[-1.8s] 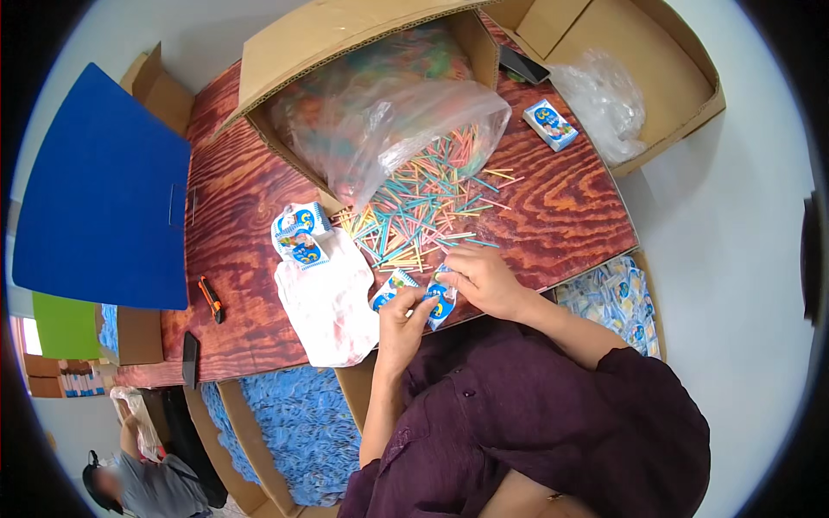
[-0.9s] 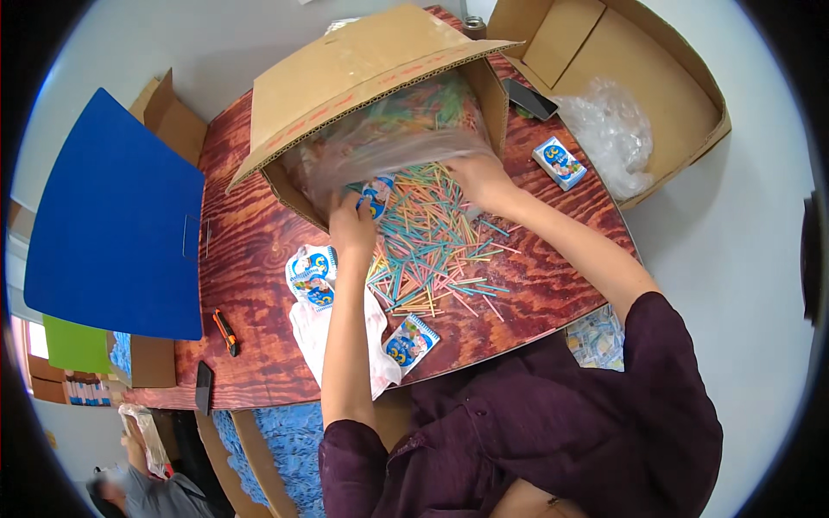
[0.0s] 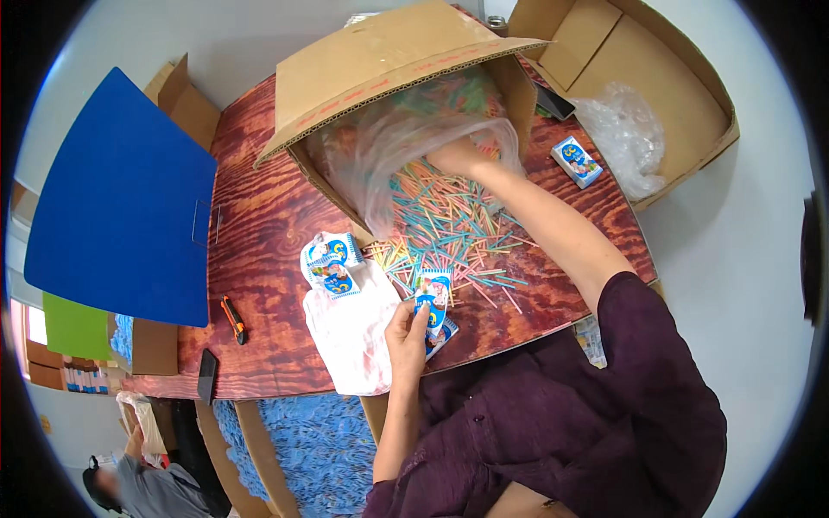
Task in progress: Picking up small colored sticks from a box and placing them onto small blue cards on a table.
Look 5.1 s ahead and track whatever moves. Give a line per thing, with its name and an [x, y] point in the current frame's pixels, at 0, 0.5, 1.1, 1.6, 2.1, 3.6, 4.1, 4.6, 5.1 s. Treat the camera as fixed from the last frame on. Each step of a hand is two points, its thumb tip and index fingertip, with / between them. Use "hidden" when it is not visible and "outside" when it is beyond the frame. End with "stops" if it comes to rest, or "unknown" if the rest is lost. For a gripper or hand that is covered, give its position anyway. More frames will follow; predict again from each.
blue printed candy pouch: [433, 300] [433, 312] [428, 308] [416, 274] [424, 219] [426, 279] [459, 297] [448, 274] [456, 287]
bunch of colored sticks: hidden [446, 213] [459, 202] [472, 244] [471, 255] [515, 244] [507, 224] [536, 235] [533, 265]
left hand: [425, 308]/[430, 307] [427, 318]/[432, 320] [424, 315]/[428, 318] [414, 286]/[419, 283] [419, 233]/[424, 235] [425, 296]/[431, 292] [445, 308]/[464, 302] [437, 282]/[452, 266] [443, 301]/[455, 291]
right hand: [417, 139]/[407, 134] [432, 208]/[424, 213] [451, 204]/[447, 206] [454, 237]/[449, 241] [449, 247]/[442, 248] [499, 241]/[502, 240] [483, 218]/[487, 216] [511, 232]/[516, 225] [512, 265]/[513, 261]

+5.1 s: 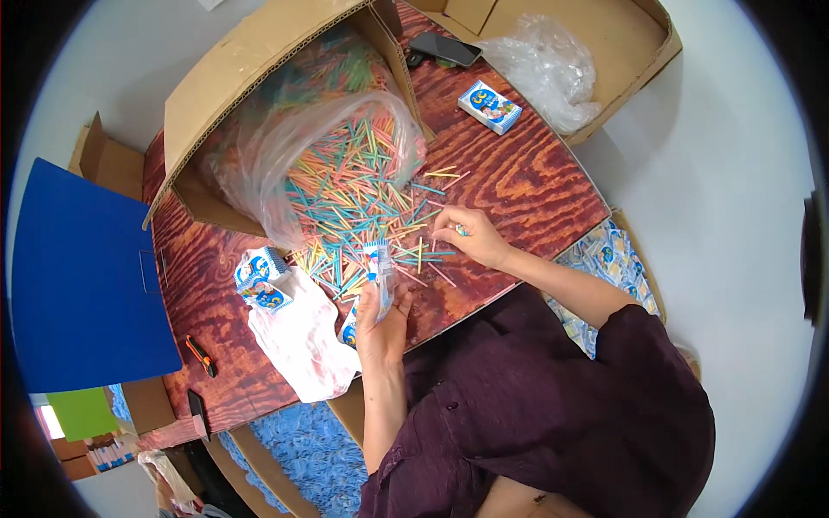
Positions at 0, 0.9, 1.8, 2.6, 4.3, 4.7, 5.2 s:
blue printed candy pouch: [378, 275] [458, 283] [394, 326] [406, 314] [410, 320] [387, 326] [369, 333]
bunch of colored sticks: [460, 229] [456, 244] [411, 274] [397, 264] [390, 294] [391, 319] hidden
left hand: [367, 293]/[379, 278] [442, 292]/[437, 286] [389, 333]/[384, 331] [389, 327]/[387, 320] [391, 326]/[393, 318] [368, 336]/[367, 330] [377, 336]/[367, 320]
right hand: [436, 235]/[437, 230] [436, 253]/[438, 248] [383, 294]/[387, 295] [371, 219]/[352, 239] [364, 269]/[346, 290] [397, 356]/[355, 289] [393, 336]/[346, 309]

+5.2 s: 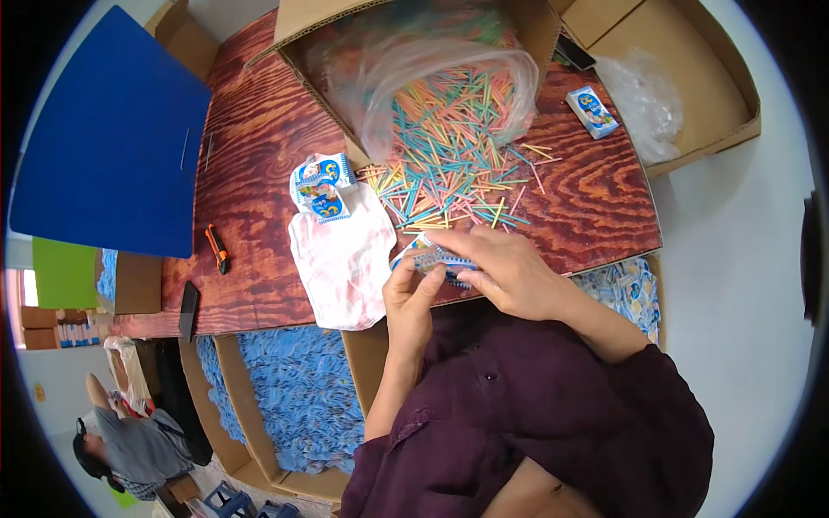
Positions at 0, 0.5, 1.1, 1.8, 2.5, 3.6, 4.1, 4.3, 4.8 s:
blue printed candy pouch: [443, 264] [333, 226] [316, 201] stops
blue printed candy pouch: [412, 250] [412, 250] [412, 250] [432, 256] [440, 268] [420, 259] [418, 257] [395, 240] [493, 187]
bunch of colored sticks: hidden hidden hidden hidden hidden hidden [455, 144] [449, 171] [496, 230]
left hand: [441, 273]/[436, 253] [326, 226]/[329, 217] [371, 252]/[364, 248] [412, 260]/[403, 260] [424, 279]/[416, 271] [403, 268]/[407, 265] [400, 270]/[403, 268] [391, 247]/[395, 243] [462, 196]/[467, 190]
right hand: [464, 275]/[435, 229] [455, 258]/[436, 226] [471, 252]/[457, 235] [458, 260]/[446, 244] [441, 257]/[450, 255] [450, 176]/[447, 166] [444, 144]/[443, 151] [446, 173]/[443, 181] [477, 229]/[477, 228]

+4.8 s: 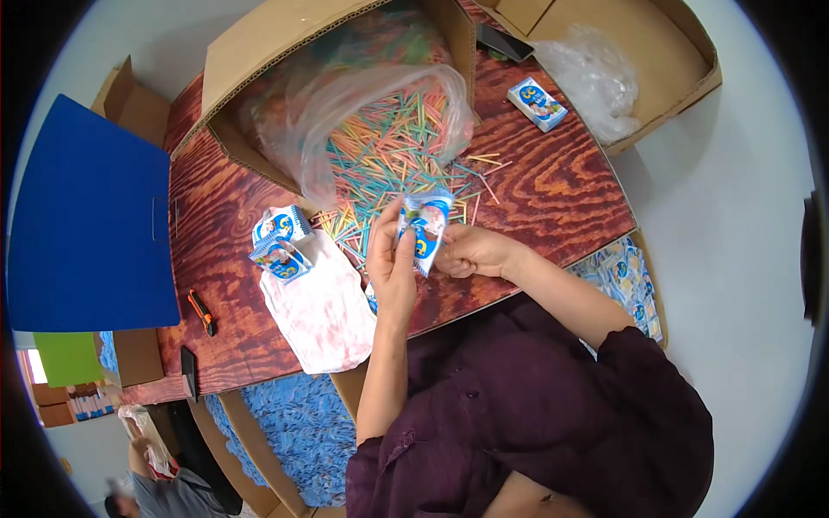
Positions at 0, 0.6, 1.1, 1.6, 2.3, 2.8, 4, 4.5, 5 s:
blue printed candy pouch: [424, 228] [373, 258] [364, 282] [354, 304] [375, 298] [436, 296] [395, 302] [279, 264] [280, 261]
bunch of colored sticks: [453, 254] [501, 227] [495, 229] [463, 181] [501, 238] [453, 246] hidden hidden hidden
left hand: [410, 230]/[415, 222] [372, 270]/[374, 266] [362, 292]/[365, 285] [353, 313]/[356, 306] [369, 312]/[370, 299] [419, 308]/[423, 301] [382, 304]/[383, 293] [272, 263]/[252, 260] [386, 300]/[376, 298]
right hand: [433, 257]/[434, 256] [476, 230]/[478, 232] [476, 231]/[472, 234] [440, 183]/[443, 190] [478, 240]/[482, 233] [447, 194]/[425, 224] [421, 317]/[379, 274] [425, 305]/[409, 291] [414, 303]/[403, 291]

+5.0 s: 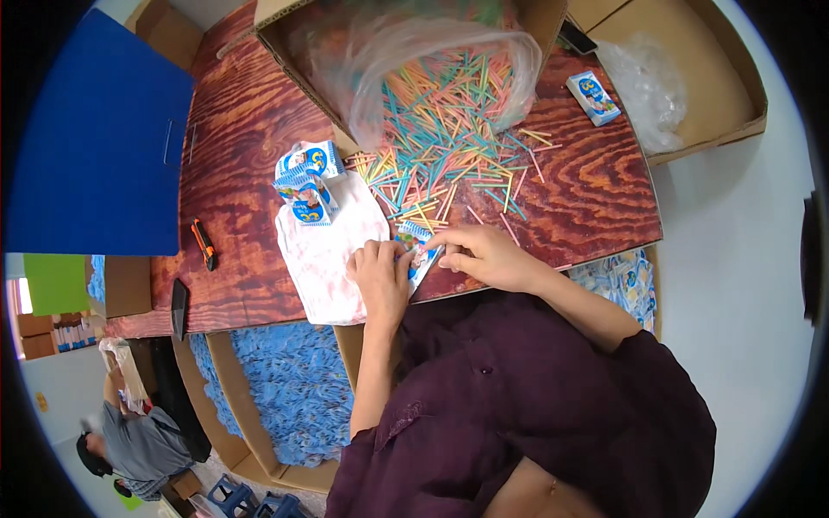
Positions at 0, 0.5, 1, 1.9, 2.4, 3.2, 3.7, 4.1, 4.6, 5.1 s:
blue printed candy pouch: [417, 253] [413, 249] [418, 250] [402, 256] [405, 254] [409, 172] [389, 195] [404, 218] [394, 234] [468, 267]
bunch of colored sticks: hidden hidden hidden hidden [461, 151] [458, 195] [536, 181] [531, 183] [533, 209] [528, 242]
left hand: [409, 256]/[399, 253] [412, 260]/[405, 256] [404, 255]/[405, 259] [387, 261]/[392, 265] [391, 260]/[395, 264] [402, 174]/[411, 174] [395, 202]/[405, 198] [405, 226]/[414, 224] [393, 241]/[401, 240] [452, 265]/[455, 258]
right hand: [444, 263]/[433, 249] [422, 244]/[424, 239] [432, 200]/[434, 202] [420, 120]/[427, 108] [443, 124]/[438, 134] [440, 186]/[441, 195] [507, 179]/[514, 179] [511, 175]/[516, 171] [511, 204]/[514, 194] [497, 226]/[496, 205]

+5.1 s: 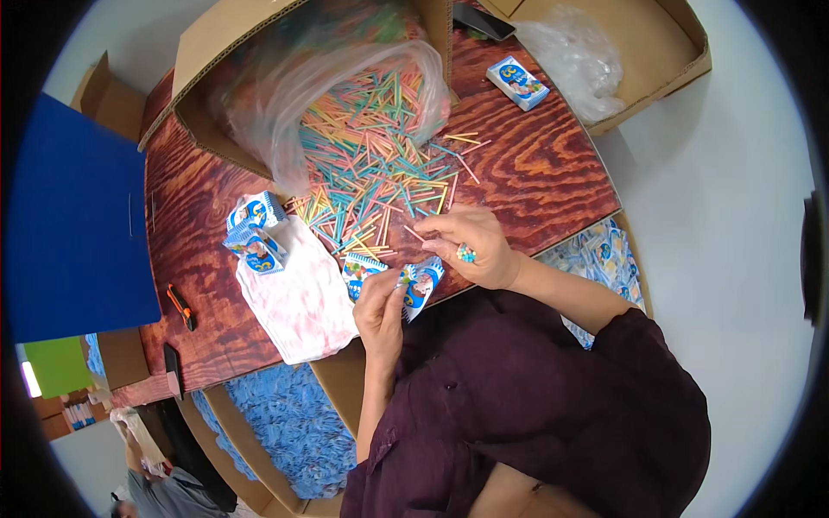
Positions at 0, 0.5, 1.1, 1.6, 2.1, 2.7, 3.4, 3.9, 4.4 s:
blue printed candy pouch: [420, 285] [419, 289] [401, 287] [391, 318] [391, 323] [384, 312] [379, 307] [363, 309] [363, 306]
bunch of colored sticks: [465, 253] [427, 240] [397, 283] [395, 318] hidden hidden hidden hidden hidden
left hand: [400, 287]/[403, 280] [399, 293]/[401, 286] [388, 294]/[393, 285] [391, 318]/[382, 296] [391, 321]/[389, 302] [380, 312]/[379, 295] [382, 312]/[377, 297] stops
right hand: [431, 244]/[424, 224] [415, 187]/[385, 211] [383, 323]/[344, 251] [420, 313]/[365, 283] [421, 314]/[388, 285] [449, 236]/[451, 229] [385, 309]/[374, 309] [374, 298]/[373, 288] [384, 327]/[373, 306]

